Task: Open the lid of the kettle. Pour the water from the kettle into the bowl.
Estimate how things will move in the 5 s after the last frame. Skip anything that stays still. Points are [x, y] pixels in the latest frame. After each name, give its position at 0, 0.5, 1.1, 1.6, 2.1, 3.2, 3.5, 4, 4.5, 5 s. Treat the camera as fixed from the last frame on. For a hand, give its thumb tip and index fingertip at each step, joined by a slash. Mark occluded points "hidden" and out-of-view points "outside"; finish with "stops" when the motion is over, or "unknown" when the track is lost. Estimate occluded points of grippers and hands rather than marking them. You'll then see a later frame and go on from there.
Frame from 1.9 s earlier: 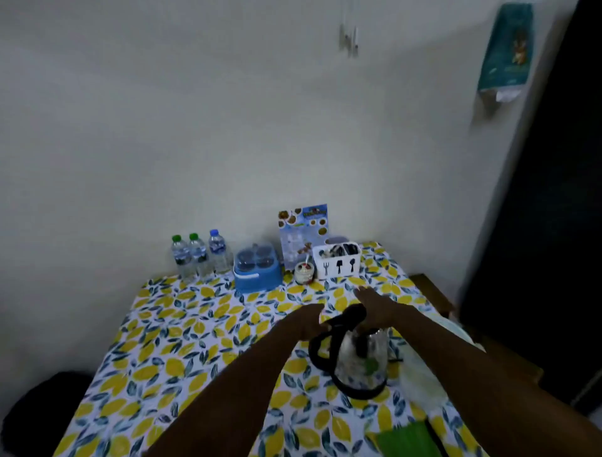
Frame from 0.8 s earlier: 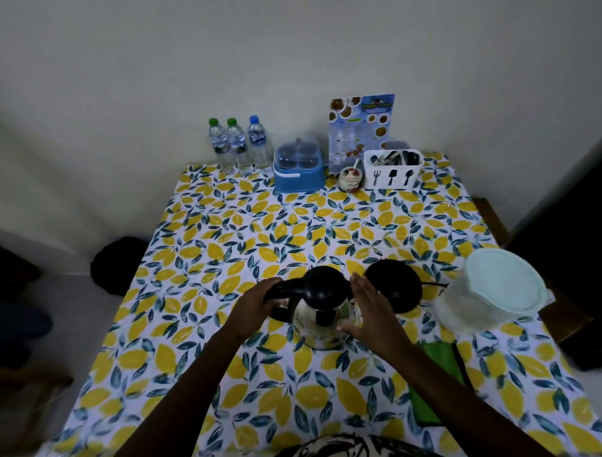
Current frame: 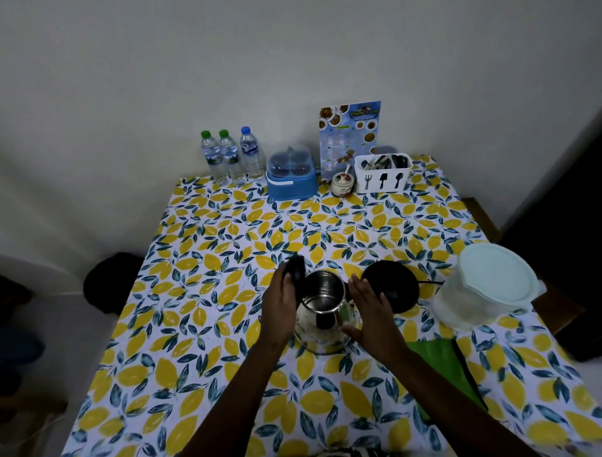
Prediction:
clear plastic pitcher with mint lid: [483, 288] [483, 288] [483, 288] [483, 288] [411, 278] [392, 278] [391, 278] [395, 279] [415, 287] [464, 288]
left hand: [286, 275]/[292, 265] [333, 278]/[328, 255] [514, 312]/[504, 273] [493, 323]/[494, 284] [432, 315]/[427, 255] [396, 301]/[361, 243] [397, 299]/[360, 242] [398, 304]/[366, 245] [416, 308]/[416, 252] [476, 311]/[486, 268]
right hand: [338, 326]/[351, 281] [387, 317]/[402, 278] [546, 277]/[538, 275] [525, 282]/[527, 311] [447, 252]/[460, 276] [384, 237]/[413, 249] [383, 235]/[408, 248] [390, 236]/[409, 251] [439, 252]/[440, 265] [504, 271]/[493, 280]

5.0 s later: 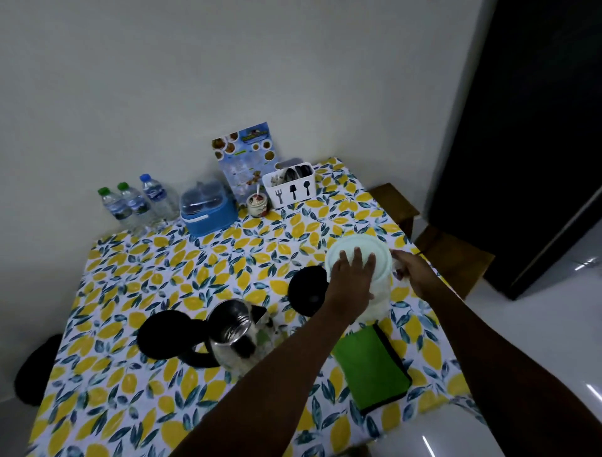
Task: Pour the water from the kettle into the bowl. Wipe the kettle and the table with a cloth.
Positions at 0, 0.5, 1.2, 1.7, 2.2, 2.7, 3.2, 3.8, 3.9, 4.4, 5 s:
steel electric kettle with black lid and handle: [239, 336] [239, 336] [241, 343] [250, 344] [237, 336] [237, 336] [244, 344] [239, 357] [241, 350] [247, 340] [245, 333]
clear plastic pitcher with mint lid: [363, 276] [382, 275] stops
green cloth with black edge: [371, 367] [371, 367] [371, 367] [371, 367] [371, 367] [357, 350] [231, 295] [219, 319] [223, 323] [216, 306] [257, 339]
left hand: [372, 294]/[370, 254] [368, 296]/[363, 266] [176, 329]/[158, 315] [233, 327]/[238, 307] [273, 356]/[280, 336] [297, 382]/[300, 359] [198, 338]/[201, 325] [186, 344]/[189, 333] [190, 343]/[190, 334] [201, 341]/[194, 336] [190, 347]/[199, 329]
right hand: [391, 251]/[386, 261] [412, 254]/[411, 249] [256, 362]/[269, 314] [255, 361]/[266, 317] [307, 369]/[316, 337] [358, 386]/[354, 356] [236, 300]/[235, 287] [194, 331]/[211, 322] [194, 319]/[216, 317] [244, 301]/[241, 309] [265, 332]/[267, 335]

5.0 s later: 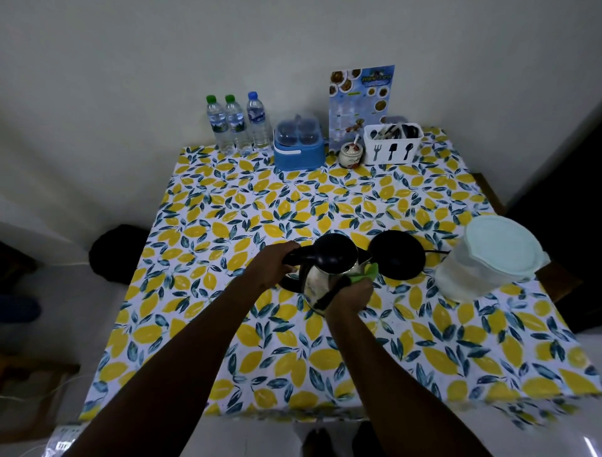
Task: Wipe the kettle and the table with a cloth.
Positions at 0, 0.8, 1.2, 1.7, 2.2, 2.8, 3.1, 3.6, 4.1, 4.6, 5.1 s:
steel electric kettle with black lid and handle: [329, 271] [331, 266] [322, 250] [322, 243] stops
green cloth with black edge: [354, 279] [326, 300] [366, 281] [363, 303] [321, 310] [305, 302] [295, 292] [361, 293] [359, 300] [367, 296] [441, 321]
left hand: [288, 266]/[298, 253] [297, 267]/[298, 252] [293, 248]/[290, 240] [288, 309]/[275, 287] [279, 334]/[268, 313] [276, 335]/[265, 316] [276, 336]/[265, 316] [277, 333]/[265, 315] [277, 335]/[265, 315] [278, 335]/[266, 316] [362, 333]/[351, 311]
right hand: [362, 275]/[354, 279] [341, 287]/[335, 286] [375, 274]/[370, 271] [344, 311]/[345, 296] [305, 331]/[305, 304] [297, 321]/[292, 299] [282, 305]/[279, 286] [348, 299]/[350, 282] [345, 303]/[349, 286] [349, 305]/[349, 288] [419, 324]/[420, 308]

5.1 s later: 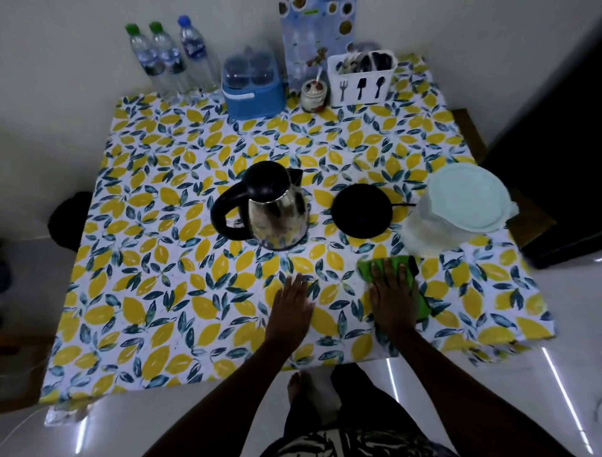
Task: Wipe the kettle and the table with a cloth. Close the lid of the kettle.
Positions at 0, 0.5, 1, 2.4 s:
steel electric kettle with black lid and handle: [273, 206] [273, 206] [262, 212] [356, 193]
green cloth with black edge: [395, 283] [394, 297] stops
left hand: [312, 303]/[305, 280] [303, 276]/[297, 257] [227, 217]/[218, 198] [330, 179]/[330, 164]
right hand: [374, 286]/[378, 269] [340, 276]/[346, 247] [255, 227]/[262, 171] [360, 196]/[383, 148]

